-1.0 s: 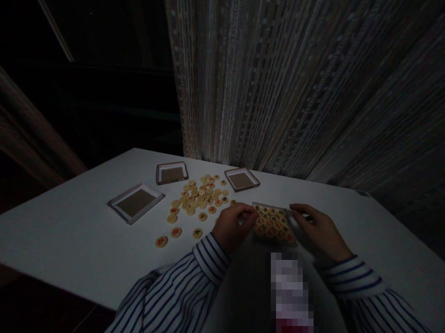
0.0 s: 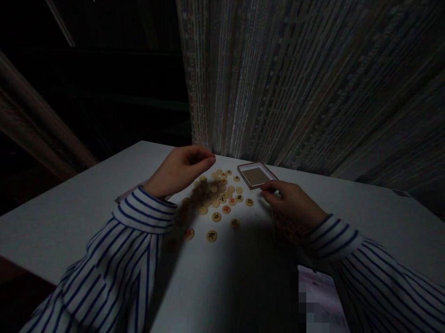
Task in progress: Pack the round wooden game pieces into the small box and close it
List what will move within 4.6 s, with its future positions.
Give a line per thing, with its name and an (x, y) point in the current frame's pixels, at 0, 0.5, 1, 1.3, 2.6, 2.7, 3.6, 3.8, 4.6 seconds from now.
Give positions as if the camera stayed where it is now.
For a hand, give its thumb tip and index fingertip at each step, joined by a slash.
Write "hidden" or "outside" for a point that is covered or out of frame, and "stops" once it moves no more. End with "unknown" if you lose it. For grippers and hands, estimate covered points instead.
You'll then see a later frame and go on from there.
round wooden piece with red character: hidden hidden hidden hidden (223, 180) (223, 179) (216, 170) (218, 170) (224, 169)
left hand: (215, 160)/(215, 160) (218, 159)/(218, 159) (213, 169)/(214, 167) (207, 170)/(211, 171) (206, 169)/(210, 169) (206, 169)/(210, 168) (214, 166)/(217, 171) (216, 169)/(220, 174) (222, 167)/(225, 169)
right hand: (263, 193)/(260, 192) (246, 184)/(243, 182) (232, 180)/(231, 179) (225, 181)/(226, 180) (224, 182)/(225, 182) (224, 181)/(225, 181) (218, 175)/(219, 171) (218, 174)/(219, 171) (227, 175)/(225, 167)

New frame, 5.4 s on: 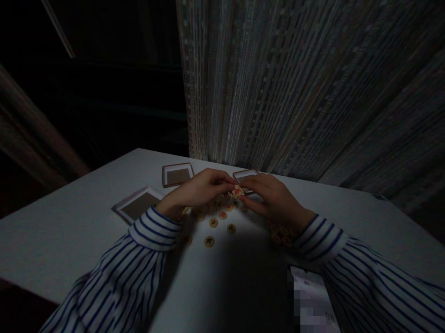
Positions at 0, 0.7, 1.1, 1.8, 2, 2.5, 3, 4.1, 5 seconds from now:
round wooden piece with red character: (238, 191) (265, 208) (281, 217) (292, 209) (297, 200) (306, 192) (302, 195) (304, 197) (304, 201)
left hand: (237, 188)/(240, 190) (269, 215)/(270, 204) (288, 223)/(282, 211) (294, 212)/(289, 204) (299, 205)/(292, 197) (311, 193)/(306, 189) (304, 196)/(301, 189) (306, 197)/(305, 192) (305, 200)/(302, 193)
right hand: (241, 199)/(237, 189) (270, 218)/(266, 206) (285, 226)/(283, 216) (296, 217)/(293, 207) (300, 209)/(300, 201) (310, 200)/(308, 193) (306, 203)/(302, 192) (305, 205)/(301, 194) (305, 208)/(300, 198)

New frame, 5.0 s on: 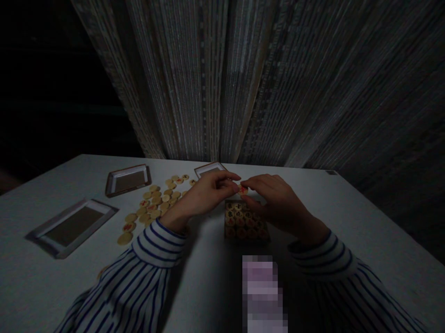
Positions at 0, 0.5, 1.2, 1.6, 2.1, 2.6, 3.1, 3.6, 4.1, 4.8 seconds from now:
round wooden piece with red character: (243, 190) (244, 193) (247, 197) (251, 199) (258, 211) (259, 214) stops
left hand: (241, 189)/(243, 182) (243, 192)/(244, 185) (244, 196)/(246, 188) (243, 198)/(245, 191) (241, 203)/(244, 198) (241, 207)/(244, 204) (241, 209)/(245, 207) stops
right hand: (244, 197)/(240, 187) (246, 201)/(242, 191) (249, 203)/(245, 195) (253, 203)/(249, 197) (263, 217)/(258, 214) (266, 222)/(264, 222) stops

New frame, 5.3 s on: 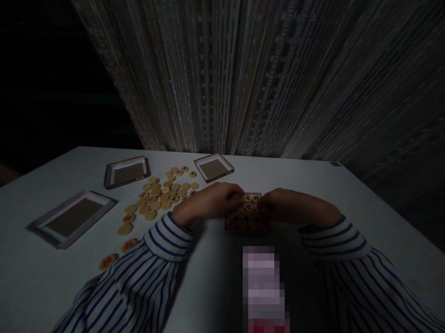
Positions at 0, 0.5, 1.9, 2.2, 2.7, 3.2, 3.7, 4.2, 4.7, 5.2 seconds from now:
left hand: (242, 201)/(244, 201) (238, 198)/(241, 199) (219, 177)/(216, 182) (223, 187)/(222, 192) (227, 204)/(228, 209) (227, 209)/(231, 213) (228, 210)/(230, 214) (228, 210)/(230, 214) (226, 195)/(227, 199) (222, 182)/(221, 187)
right hand: (268, 214)/(266, 216) (267, 206)/(267, 211) (259, 192)/(256, 195) (251, 203)/(244, 203) (248, 213)/(247, 213) (247, 214)/(244, 214) (247, 215)/(246, 215) (247, 215)/(246, 215) (252, 196)/(252, 200) (255, 180)/(250, 179)

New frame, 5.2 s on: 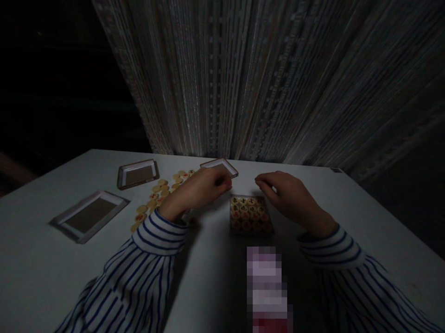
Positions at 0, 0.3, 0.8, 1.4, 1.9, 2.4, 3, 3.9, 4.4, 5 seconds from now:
round wooden piece with red character: (186, 175) (186, 175) (186, 175) (186, 175) (185, 174) (187, 175) (181, 166) (179, 163) (179, 162) (184, 164)
left hand: (230, 185)/(228, 189) (218, 171)/(219, 174) (172, 161)/(172, 159) (172, 173)/(173, 169) (172, 173)/(176, 173) (170, 172)/(176, 169) (174, 165)/(181, 165) (172, 161)/(182, 159) (174, 161)/(184, 158) (182, 163)/(190, 163)
right hand: (259, 184)/(254, 183) (259, 182)/(254, 181) (228, 176)/(225, 174) (188, 173)/(189, 169) (184, 177)/(186, 176) (185, 176)/(187, 176) (178, 169)/(180, 164) (174, 166)/(180, 162) (176, 166)/(182, 162) (194, 172)/(193, 166)

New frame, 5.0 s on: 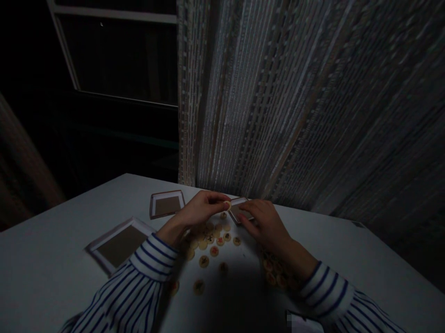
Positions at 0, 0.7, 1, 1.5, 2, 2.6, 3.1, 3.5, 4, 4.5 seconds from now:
round wooden piece with red character: (227, 205) (261, 218) (276, 224) (294, 220) (300, 222) (299, 228) (298, 237) (300, 251) (300, 255) (299, 257)
left hand: (231, 206)/(234, 205) (263, 215)/(265, 216) (279, 224)/(276, 215) (294, 213)/(288, 222) (303, 221)/(294, 217) (300, 228)/(294, 226) (284, 230)/(282, 227) (276, 236)/(275, 236) (274, 240)/(273, 240) (272, 240)/(270, 239)
right hand: (239, 216)/(237, 209) (277, 227)/(271, 220) (279, 231)/(274, 220) (295, 223)/(285, 223) (300, 226)/(292, 219) (296, 235)/(290, 225) (298, 242)/(290, 234) (303, 254)/(297, 253) (302, 258)/(297, 259) (300, 259)/(295, 261)

